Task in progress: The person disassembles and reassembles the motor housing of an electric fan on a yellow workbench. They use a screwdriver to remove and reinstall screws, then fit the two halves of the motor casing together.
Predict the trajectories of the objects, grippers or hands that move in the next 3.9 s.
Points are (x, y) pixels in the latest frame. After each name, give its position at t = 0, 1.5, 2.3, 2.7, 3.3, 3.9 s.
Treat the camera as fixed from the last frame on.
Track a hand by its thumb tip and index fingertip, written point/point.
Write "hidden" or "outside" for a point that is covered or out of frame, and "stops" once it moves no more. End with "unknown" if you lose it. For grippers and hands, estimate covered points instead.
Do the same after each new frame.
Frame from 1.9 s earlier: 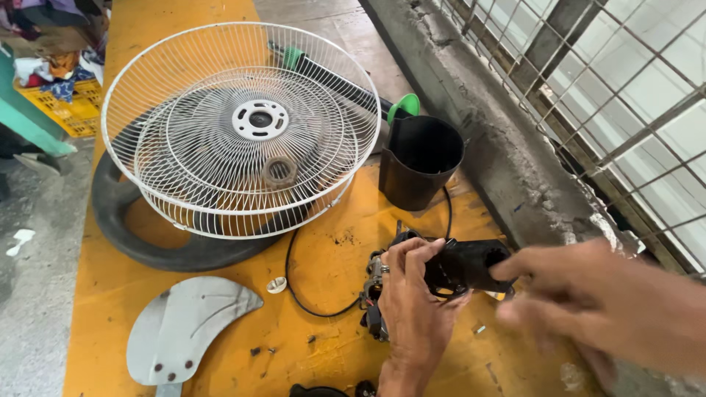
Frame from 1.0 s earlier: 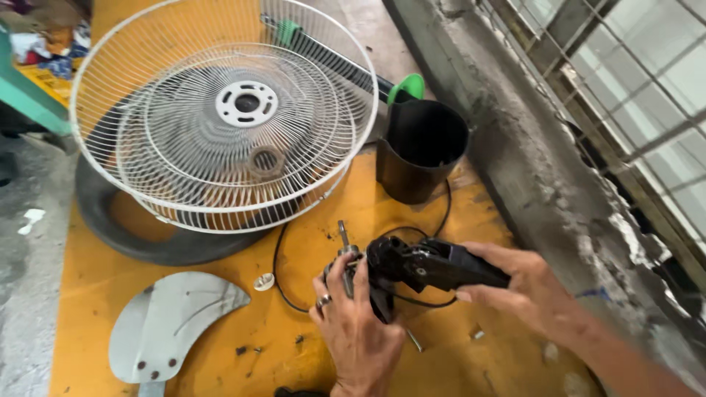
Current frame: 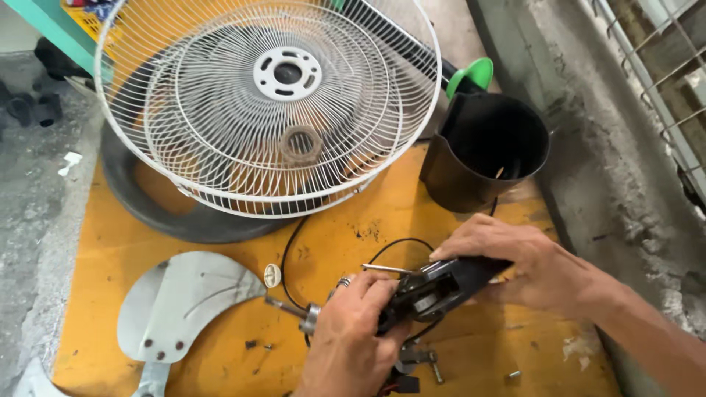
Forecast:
black plastic fan neck bracket: (436, 290) (427, 275) (382, 272) (317, 336) (357, 308) (357, 281)
metal fan motor with shaft: (347, 331) (379, 394) outside (381, 385) outside (433, 381)
left hand: (406, 320)/(400, 283) (417, 319)/(400, 265) (385, 296)/(367, 265) (300, 251)/(307, 229) (301, 209)/(305, 230) (318, 210)/(325, 223)
right hand: (470, 303)/(439, 252) (431, 281)/(428, 249) (389, 396)/(392, 287) outside/(346, 320) (386, 370)/(380, 294) (389, 344)/(381, 269)

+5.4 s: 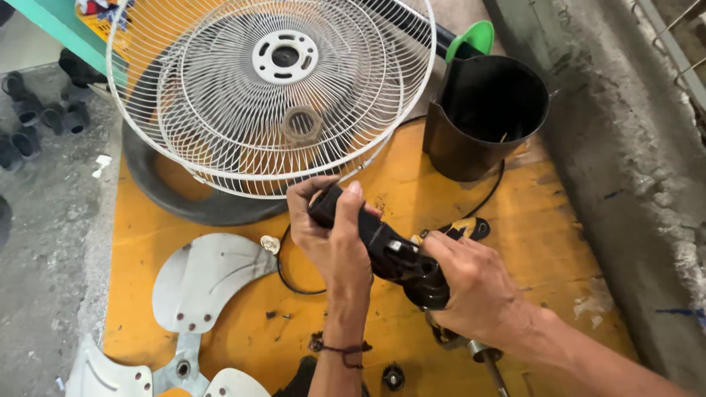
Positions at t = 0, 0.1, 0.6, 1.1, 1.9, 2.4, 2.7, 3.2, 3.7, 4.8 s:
black plastic fan neck bracket: (381, 245) (382, 241) (402, 239) (394, 230) (400, 238) (398, 233) (395, 254) (379, 249) (387, 268) (386, 283)
metal fan motor with shaft: (459, 329) (460, 328) (473, 324) (473, 314) (479, 301) (477, 285) (487, 277) (473, 236) (457, 233) (433, 228)
left hand: (354, 185)/(335, 183) (355, 180)/(336, 180) (396, 179)/(376, 169) (343, 177)/(333, 188) (405, 250)/(363, 217) (364, 227)/(361, 216) (362, 281)/(348, 247) (365, 293)/(355, 241) (381, 312)/(356, 285) (402, 328)/(352, 249)
right hand: (426, 285)/(427, 259) (428, 285)/(427, 255) (433, 280)/(435, 249) (432, 267)/(436, 242) (427, 263)/(436, 238) (425, 258)/(429, 232) (430, 266)/(424, 245) (434, 212)/(395, 181) (433, 179)/(434, 184) (377, 197)/(394, 190)

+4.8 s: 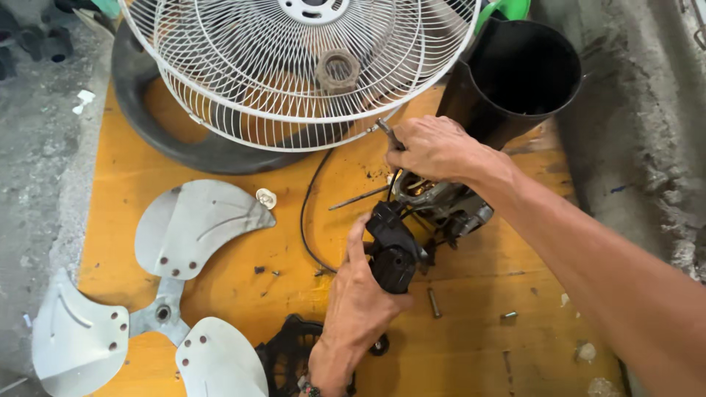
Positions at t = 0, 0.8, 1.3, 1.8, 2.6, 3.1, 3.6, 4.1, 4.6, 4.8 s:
black plastic fan neck bracket: (393, 249) (400, 259) (397, 265) (406, 267) (401, 261) (398, 258) (400, 260) (402, 260) (400, 263) (400, 266)
metal fan motor with shaft: (443, 201) (439, 204) (438, 208) (442, 207) (446, 203) (450, 203) (445, 199) (437, 201) (428, 203) (428, 203)
long metal pin: (434, 302) (434, 302) (434, 302) hidden hidden hidden hidden hidden hidden (452, 288)
left hand: (404, 295)/(361, 211) (414, 303)/(362, 229) (420, 295)/(360, 237) (427, 297)/(369, 240) (420, 292)/(366, 239) (413, 287)/(362, 236) (418, 292)/(364, 237) (421, 294)/(376, 245) (422, 290)/(373, 252) (423, 294)/(377, 254)
right hand: (392, 162)/(408, 158) (384, 176)/(401, 170) (389, 185)/(402, 173) (392, 187)/(398, 171) (391, 186)/(401, 171) (397, 181)/(404, 170) (394, 185)/(398, 172) (351, 183)/(375, 152) (439, 300)/(443, 278) (453, 293)/(464, 282)

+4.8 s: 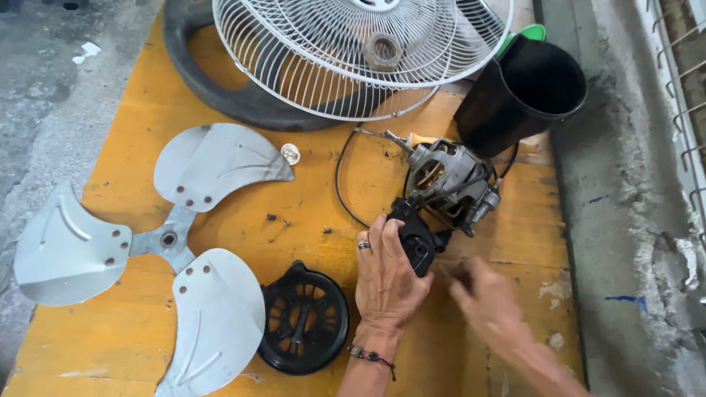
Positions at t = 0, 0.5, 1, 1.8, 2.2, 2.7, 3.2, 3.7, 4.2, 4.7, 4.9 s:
black plastic fan neck bracket: (414, 237) (412, 236) (406, 228) (408, 229) (406, 234) (406, 233) (445, 255) (479, 259) (468, 241) (480, 257) (482, 255)
metal fan motor with shaft: (450, 180) (450, 180) (450, 180) (450, 180) (450, 180) (450, 180) (454, 174) (455, 170) (424, 175) stops
long metal pin: (448, 276) (428, 253) hidden hidden hidden (412, 242) (459, 234) (474, 236) (466, 235) (497, 229) (508, 227)
left hand: (428, 270)/(397, 220) (425, 267)/(396, 223) (414, 259)/(393, 224) (408, 247)/(390, 219) (417, 259)/(391, 225) (421, 269)/(387, 220) (405, 220)/(395, 211) (464, 207)/(473, 205) (434, 213)/(433, 214) (434, 213)/(418, 214) (435, 212)/(418, 212)
right hand: (448, 281)/(459, 272) (439, 263)/(432, 252) (414, 253)/(418, 248) (409, 250)/(428, 256) (426, 270)/(420, 255) (440, 286)/(453, 265) (423, 280)/(445, 257) (478, 297)/(470, 253) (469, 270)/(487, 218) (520, 220)/(516, 213) (496, 240)/(495, 229)

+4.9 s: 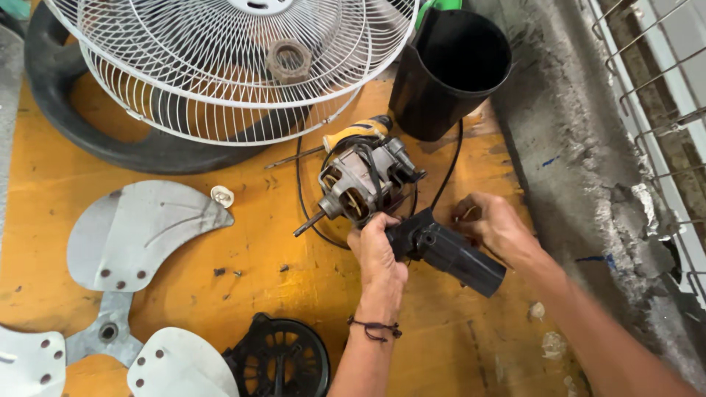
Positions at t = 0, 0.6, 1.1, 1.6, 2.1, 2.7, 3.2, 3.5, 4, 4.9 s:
black plastic fan neck bracket: (446, 249) (441, 188) (366, 144) (364, 167) (314, 154) (318, 175) (328, 177) (323, 172) (311, 178) (308, 181)
metal fan motor with shaft: (365, 180) (356, 186) (340, 196) (374, 200) (354, 188) (370, 187) (390, 187) (385, 183) (376, 187) (380, 189)
yellow and black screwdriver: (342, 139) (342, 139) (342, 139) (342, 142) (342, 145) (434, 194) (400, 276) (390, 271) (377, 267) (387, 263)
long metal pin: (464, 214) (443, 232) stops
left hand: (388, 218)/(372, 219) (377, 194)/(391, 177) (336, 225)/(395, 230) (381, 96)/(385, 109) (290, 85)/(317, 103) (265, 95)/(286, 113) (257, 104)/(293, 121) (243, 99)/(289, 117) (235, 113)/(277, 129) (252, 139)/(278, 135)
right hand: (456, 230)/(453, 218) (465, 201)/(478, 150) (360, 87)/(353, 62) (360, 68)/(348, 76) (368, 147)/(347, 133) (450, 234)/(456, 194) (411, 319)/(414, 262) (400, 314)/(404, 254) (387, 306)/(392, 253) (400, 297)/(396, 244)

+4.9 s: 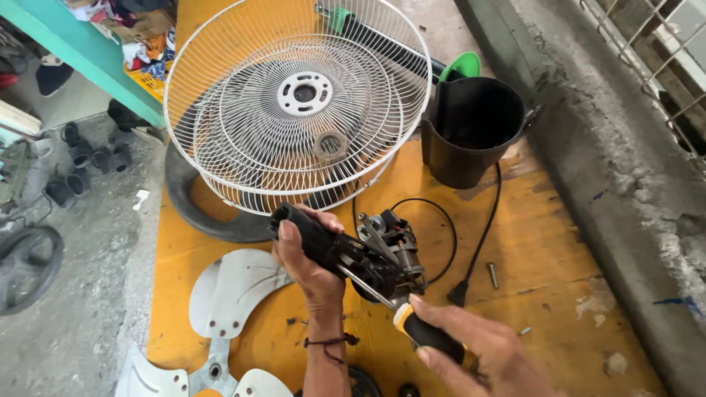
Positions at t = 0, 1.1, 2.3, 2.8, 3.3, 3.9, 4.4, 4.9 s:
black plastic fan neck bracket: (334, 249) (323, 263) (324, 253) (322, 241) (314, 236) (315, 238) (311, 241) (311, 217)
metal fan motor with shaft: (394, 251) (387, 249) (390, 250) (380, 254) (370, 272) (366, 256) (365, 255) (374, 268)
yellow and black screwdriver: (408, 319) (405, 335) (460, 308) (440, 251) stops
left hand: (284, 226)/(310, 214) (266, 249)/(301, 229) (260, 239)/(297, 223) (259, 211)/(298, 207) (263, 203)/(305, 200) (263, 215)/(301, 202) (266, 224)/(270, 199) (279, 221)/(265, 190)
right hand: (427, 351)/(421, 298) (426, 369)/(422, 319) (474, 344)/(472, 295) (430, 266)/(433, 230) (337, 265)/(332, 216) (338, 256)/(326, 210) (337, 256)/(325, 213) (337, 245)/(339, 199)

